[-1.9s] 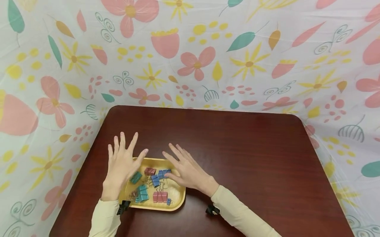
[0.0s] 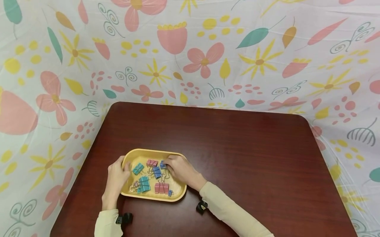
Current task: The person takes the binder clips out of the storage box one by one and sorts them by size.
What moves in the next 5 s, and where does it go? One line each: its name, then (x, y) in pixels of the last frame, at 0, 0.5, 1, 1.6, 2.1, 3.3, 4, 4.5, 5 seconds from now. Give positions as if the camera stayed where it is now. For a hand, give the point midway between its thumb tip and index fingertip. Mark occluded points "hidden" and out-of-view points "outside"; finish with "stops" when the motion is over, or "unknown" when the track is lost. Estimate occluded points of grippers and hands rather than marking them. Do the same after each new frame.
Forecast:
yellow plastic tray: (153, 175) (154, 169) (154, 165) (155, 161) stops
large blue binder clip: (163, 165) (162, 164) (163, 158) (172, 152) (193, 140) (204, 147) (205, 150) stops
left hand: (135, 160) (135, 154) (136, 150) stops
right hand: (169, 165) (168, 159) (168, 154) (177, 145) (200, 132) (208, 138) (210, 138) (209, 131) (194, 133)

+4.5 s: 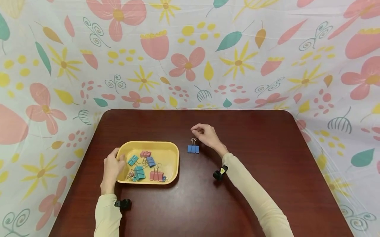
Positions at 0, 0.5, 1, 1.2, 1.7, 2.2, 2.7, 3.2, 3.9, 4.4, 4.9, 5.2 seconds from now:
large pink binder clip: (156, 176) (156, 176) (156, 176) (156, 176) (156, 176) (155, 177) (156, 175) (155, 172) (164, 157) (180, 147) (194, 141) (204, 138)
right hand: (198, 131) (182, 133) (166, 145) (160, 152) (156, 164) (158, 171) (159, 169) (159, 164) (169, 149) (185, 138) (199, 132) (209, 129)

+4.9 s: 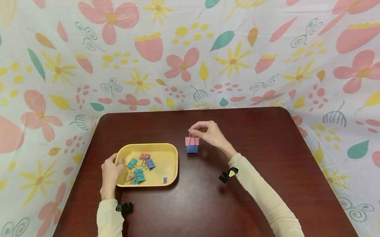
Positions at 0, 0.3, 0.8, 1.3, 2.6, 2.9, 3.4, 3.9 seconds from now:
large pink binder clip: (192, 141) (201, 137) (211, 137) (215, 143) (212, 148) stops
right hand: (196, 132) (206, 128) (215, 128) (219, 134) (216, 133) (211, 130) (205, 130) (199, 132)

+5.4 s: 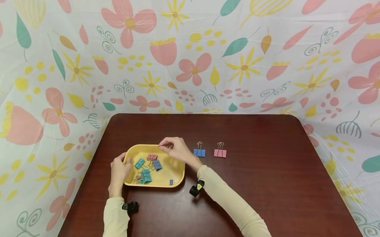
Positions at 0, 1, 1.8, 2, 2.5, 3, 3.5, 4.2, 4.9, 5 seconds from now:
large teal binder clip: (146, 176) (146, 176) (153, 181) (154, 180) (157, 178) (158, 172) (160, 169) (166, 166) (176, 159) (177, 159)
right hand: (165, 148) (144, 171) (153, 179) (155, 178) (159, 173) (161, 162) (162, 158) (168, 156) (179, 149) (180, 149)

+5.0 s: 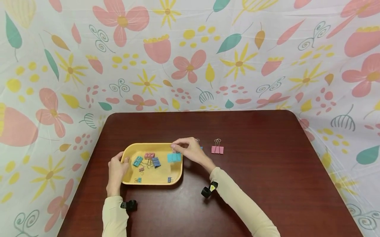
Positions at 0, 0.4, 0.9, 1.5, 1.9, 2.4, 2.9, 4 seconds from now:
large teal binder clip: (174, 157) (183, 155) (196, 152) (216, 142) (229, 142) (233, 149) stops
right hand: (177, 147) (186, 145) (200, 141) (222, 132) (236, 132) (239, 139) (238, 138) (223, 124)

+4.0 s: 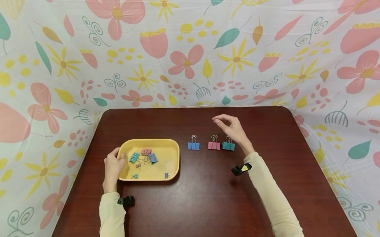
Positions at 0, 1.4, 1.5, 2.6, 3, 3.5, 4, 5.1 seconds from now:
medium blue binder clip: (153, 158) (153, 158) (153, 158) (153, 158) (151, 159) (152, 168) (155, 167) (150, 168)
right hand: (220, 120) (190, 131) (188, 131) (153, 156) (151, 159) (155, 167) (157, 171) (153, 163)

